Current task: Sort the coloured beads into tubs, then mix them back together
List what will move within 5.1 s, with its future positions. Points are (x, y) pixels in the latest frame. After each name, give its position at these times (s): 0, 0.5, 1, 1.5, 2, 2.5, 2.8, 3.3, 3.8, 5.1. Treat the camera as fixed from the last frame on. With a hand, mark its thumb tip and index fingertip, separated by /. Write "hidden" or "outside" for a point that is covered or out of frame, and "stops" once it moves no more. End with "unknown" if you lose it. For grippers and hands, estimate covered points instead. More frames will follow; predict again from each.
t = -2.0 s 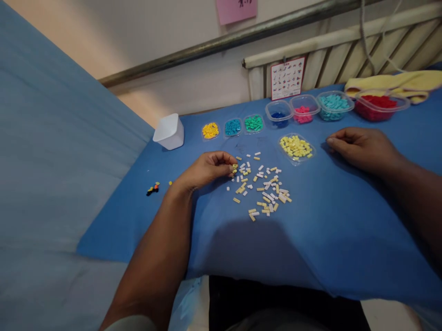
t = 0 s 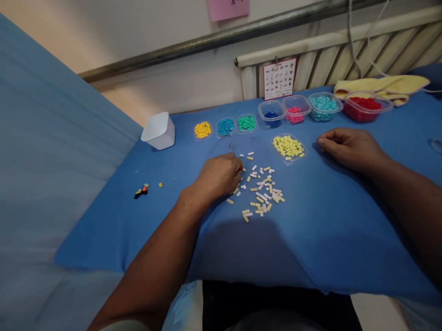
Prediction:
pile of white and cream beads: (259, 189) (259, 189) (259, 189) (259, 189) (259, 189) (253, 196) (253, 196) (249, 200) (255, 196) (246, 195)
left hand: (237, 173)/(239, 175) (272, 162)/(278, 160) (233, 145)/(235, 144) (225, 178)/(229, 181) (238, 174)/(242, 169) (229, 151)/(247, 152) (224, 146)/(240, 142) (236, 152)/(259, 156) (234, 149)/(256, 149) (226, 150)/(242, 151)
right hand: (319, 143)/(318, 145) (319, 141)/(317, 144) (318, 141)/(317, 144) (322, 142)/(322, 143) (310, 146)/(309, 143) (238, 162)/(234, 157) (232, 169)/(230, 162) (242, 178)/(235, 174) (271, 154)/(252, 159) (258, 164)/(259, 142)

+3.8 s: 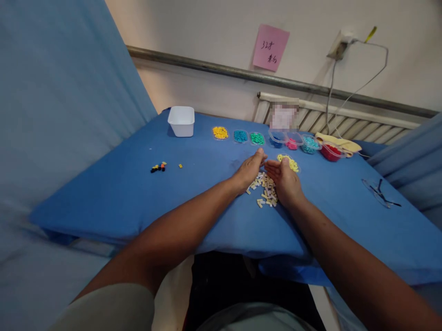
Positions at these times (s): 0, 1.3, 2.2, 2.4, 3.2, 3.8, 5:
clear tray of pale yellow beads: (290, 163) (290, 163) (279, 163) (277, 164) (268, 162) (257, 163) (248, 162)
pile of white and cream beads: (265, 188) (258, 187) (263, 199) (264, 199) (256, 195) stops
left hand: (262, 148)/(269, 156) (256, 147)/(259, 154) (283, 205)/(277, 192) (285, 202)/(278, 192) (267, 172)/(266, 169) (257, 175)/(254, 162) (240, 171)/(240, 174)
right hand: (286, 157)/(264, 162) (275, 163)/(274, 150) (277, 172)/(285, 161) (274, 172)/(282, 162) (272, 173)/(274, 160) (270, 179)/(264, 165) (268, 182)/(261, 169)

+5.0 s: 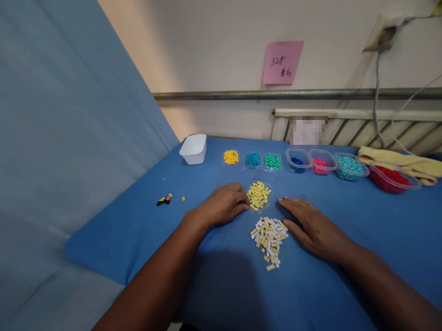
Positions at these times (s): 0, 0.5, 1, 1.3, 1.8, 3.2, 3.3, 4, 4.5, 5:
clear tray of pale yellow beads: (258, 195) (261, 198) (249, 188) (226, 179) (221, 178) (222, 179) (223, 180) (223, 176) stops
pile of white and cream beads: (269, 238) (269, 238) (269, 238) (269, 238) (269, 238) (269, 238) (269, 238) (260, 234) (276, 233) (275, 234)
left hand: (248, 207)/(248, 209) (254, 211)/(253, 214) (242, 199)/(240, 202) (220, 188)/(219, 192) (216, 182)/(217, 179) (228, 191)/(221, 181) (229, 189)/(222, 178) (263, 198)/(271, 197) (261, 238)/(267, 232) (259, 227)/(272, 227)
right hand: (285, 223)/(276, 203) (285, 222)/(276, 203) (285, 222)/(276, 204) (285, 223)/(277, 205) (285, 223)/(277, 205) (286, 223)/(279, 207) (286, 223)/(280, 207) (259, 244)/(245, 228) (285, 226)/(275, 220) (287, 228)/(278, 224)

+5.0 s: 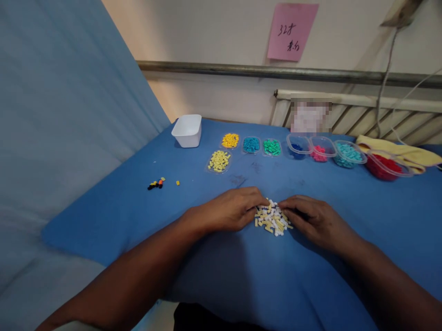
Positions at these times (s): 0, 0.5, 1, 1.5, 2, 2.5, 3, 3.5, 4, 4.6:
pile of white and cream beads: (272, 218) (272, 220) (272, 227) (271, 222) (273, 221) (268, 220) (269, 219) (267, 220) (269, 221) (270, 222)
left hand: (258, 211)/(271, 211) (255, 215)/(261, 221) (271, 228)/(277, 224) (261, 205)/(261, 207) (262, 216)/(266, 221) (256, 209)/(259, 213) (254, 212)/(268, 212) (257, 219)/(258, 224) (249, 225)/(253, 225) (251, 235)/(251, 230)
right hand: (286, 212)/(276, 209) (286, 224)/(280, 225) (284, 230)/(277, 226) (290, 220)/(282, 217) (293, 218)/(282, 214) (292, 222)/(285, 223) (301, 218)/(288, 214) (285, 229)/(277, 231) (285, 235)/(276, 236) (287, 236)/(273, 230)

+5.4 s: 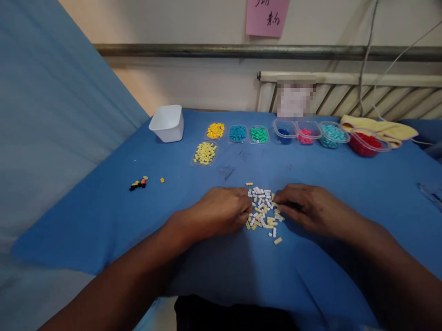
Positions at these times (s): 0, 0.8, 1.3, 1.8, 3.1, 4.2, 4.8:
left hand: (245, 213)/(244, 219) (233, 194)/(238, 193) (237, 206)/(239, 205) (228, 188)/(232, 190) (236, 189)/(242, 189) (248, 190)/(254, 193) (245, 191)/(248, 196)
right hand: (281, 206)/(274, 206) (285, 201)/(279, 198) (281, 197)/(278, 200) (279, 198)/(273, 198) (265, 219)/(267, 222) (263, 195)/(255, 189) (271, 189)/(264, 178)

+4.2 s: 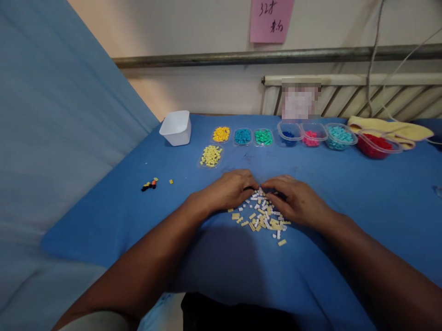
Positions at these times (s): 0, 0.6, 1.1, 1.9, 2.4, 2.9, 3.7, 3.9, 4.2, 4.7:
pile of white and cream beads: (262, 213) (262, 212) (266, 215) (264, 217) (266, 218) (266, 212) (268, 216) (266, 218) (271, 220) (271, 217)
left hand: (253, 191)/(259, 194) (249, 192)/(253, 196) (252, 216)/(253, 225) (258, 202)/(261, 206) (259, 205)/(260, 208) (260, 227)/(260, 234) (261, 217)/(262, 218) (259, 198)/(263, 197) (264, 226)/(271, 224) (265, 200)/(265, 199)
right hand: (267, 196)/(260, 190) (276, 190)/(269, 180) (264, 194)/(256, 192) (273, 214)/(267, 216) (276, 214)/(280, 221) (266, 239)/(267, 245) (286, 220)/(276, 221) (281, 201)/(275, 200) (287, 221)/(281, 223) (283, 211)/(281, 216)

